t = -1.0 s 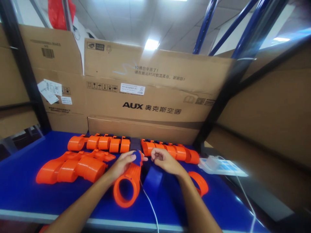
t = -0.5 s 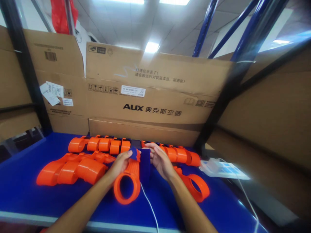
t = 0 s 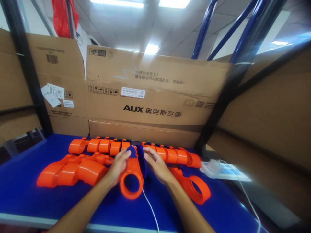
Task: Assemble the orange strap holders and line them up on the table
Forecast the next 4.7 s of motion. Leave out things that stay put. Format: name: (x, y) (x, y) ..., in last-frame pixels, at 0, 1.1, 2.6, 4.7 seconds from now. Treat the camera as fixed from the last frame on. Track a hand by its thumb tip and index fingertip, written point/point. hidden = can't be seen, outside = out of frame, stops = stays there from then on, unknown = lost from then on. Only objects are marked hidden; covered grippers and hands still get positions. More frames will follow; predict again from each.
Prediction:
orange strap holder: (132, 175) (137, 160) (141, 162) hidden
orange strap holder: (93, 171) (93, 171) (93, 171) (98, 175)
blue plastic cover plate: (142, 161) (143, 155) (141, 152) hidden
left hand: (132, 151)/(137, 146) (132, 157)/(129, 141) (125, 151)/(129, 145) (120, 149)/(123, 148)
right hand: (144, 153)/(142, 149) (140, 163)/(141, 147) (146, 159)/(142, 150) unknown

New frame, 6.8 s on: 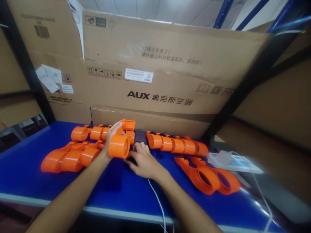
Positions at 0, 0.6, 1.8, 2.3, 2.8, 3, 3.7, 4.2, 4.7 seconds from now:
orange strap holder: (121, 140) (123, 143) (125, 146) (124, 147) (125, 148) (125, 147) (125, 147) (125, 149) (131, 150)
small metal blade: hidden hidden hidden hidden hidden hidden hidden (136, 154) (152, 133)
left hand: (121, 123)/(123, 123) (124, 125)/(125, 123) (128, 128)/(129, 125) (128, 129)/(129, 126) (128, 128)/(129, 125) (128, 128)/(129, 125) (129, 129)/(130, 125) (129, 129)/(130, 126) (133, 131)/(133, 126)
right hand: (128, 160)/(129, 157) (132, 161)/(134, 163) (135, 161)/(133, 162) (135, 163)/(135, 163) (137, 162)/(131, 160) (136, 162)/(132, 160) (139, 164)/(138, 161) (139, 157)/(138, 159) (155, 136)/(155, 131)

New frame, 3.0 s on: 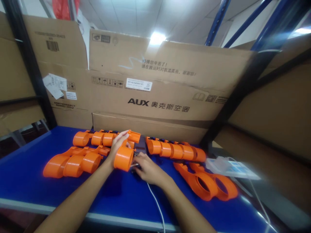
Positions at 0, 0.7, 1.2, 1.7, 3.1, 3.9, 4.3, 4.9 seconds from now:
orange strap holder: (125, 152) (125, 152) (125, 153) (131, 155) (138, 164) (141, 161) (133, 155) (133, 157)
small metal blade: hidden hidden (136, 159) (151, 138) (150, 141) (144, 137) (137, 132) (137, 133)
left hand: (129, 134)/(130, 131) (129, 134)/(130, 131) (130, 134)/(130, 131) (133, 137)/(133, 131) (141, 145)/(142, 138) (140, 143)/(140, 135) (133, 136)/(134, 133) (133, 137)/(133, 133)
right hand: (136, 166)/(131, 165) (139, 169)/(138, 166) (139, 162)/(138, 163) (154, 141)/(154, 136) (155, 143)/(153, 139) (152, 143)/(149, 138) (149, 150)/(148, 151) (148, 168)/(150, 165)

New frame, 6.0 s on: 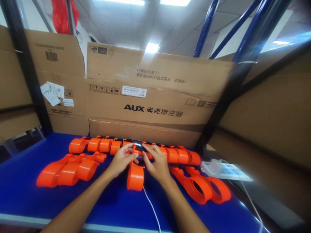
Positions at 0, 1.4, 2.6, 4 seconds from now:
orange strap holder: (136, 170) (131, 166) (131, 170) (130, 172)
small black roller piece: (139, 146) (133, 143) (135, 146) (136, 147)
small blue side cap: hidden (147, 168) (145, 149) (148, 148)
left hand: (138, 153)/(136, 144) (133, 148)/(130, 141) (137, 151)/(134, 144) (137, 151)/(134, 144)
right hand: (145, 153)/(142, 144) (146, 171)/(146, 165) (144, 152)/(147, 148) (149, 150)/(147, 152)

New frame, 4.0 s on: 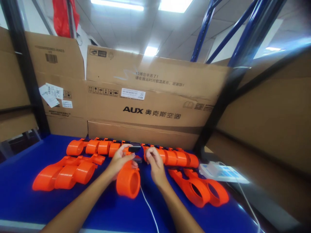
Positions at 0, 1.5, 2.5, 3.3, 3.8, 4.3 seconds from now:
orange strap holder: (129, 175) (119, 158) (117, 156) (132, 161) (134, 157) (133, 157)
blue plastic cover plate: hidden hidden (129, 176) (135, 146) stops
small blue side cap: (147, 150) (110, 139) (103, 139) (124, 142) stops
left hand: (136, 153)/(133, 145) (111, 139)/(119, 140) (102, 137)/(115, 140) (124, 144)/(124, 142) (124, 143)/(122, 141) (123, 143)/(121, 140)
right hand: (148, 152)/(146, 154) (155, 167)/(155, 170) (133, 160)/(137, 167) (141, 154)/(144, 151) (144, 153)/(143, 146) (140, 155)/(141, 146)

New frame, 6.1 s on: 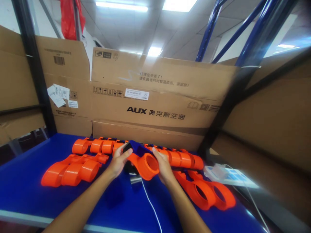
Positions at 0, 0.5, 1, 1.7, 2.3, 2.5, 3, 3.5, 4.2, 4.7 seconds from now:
orange strap holder: (144, 162) (141, 156) (193, 193) (184, 189) (186, 190) stops
orange strap holder: (91, 170) (91, 170) (91, 170) (91, 168) (132, 179) (138, 168) (126, 160) (124, 162) stops
left hand: (131, 148)/(132, 146) (129, 142)/(131, 148) (132, 161)/(132, 151) (86, 177)/(99, 163) (121, 193)/(140, 180) (135, 172)/(140, 149) (129, 143)/(128, 147) (126, 144)/(126, 147) stops
right hand: (154, 147)/(146, 154) (144, 168)/(146, 148) (190, 191)/(197, 186) (185, 189)/(189, 176) unknown

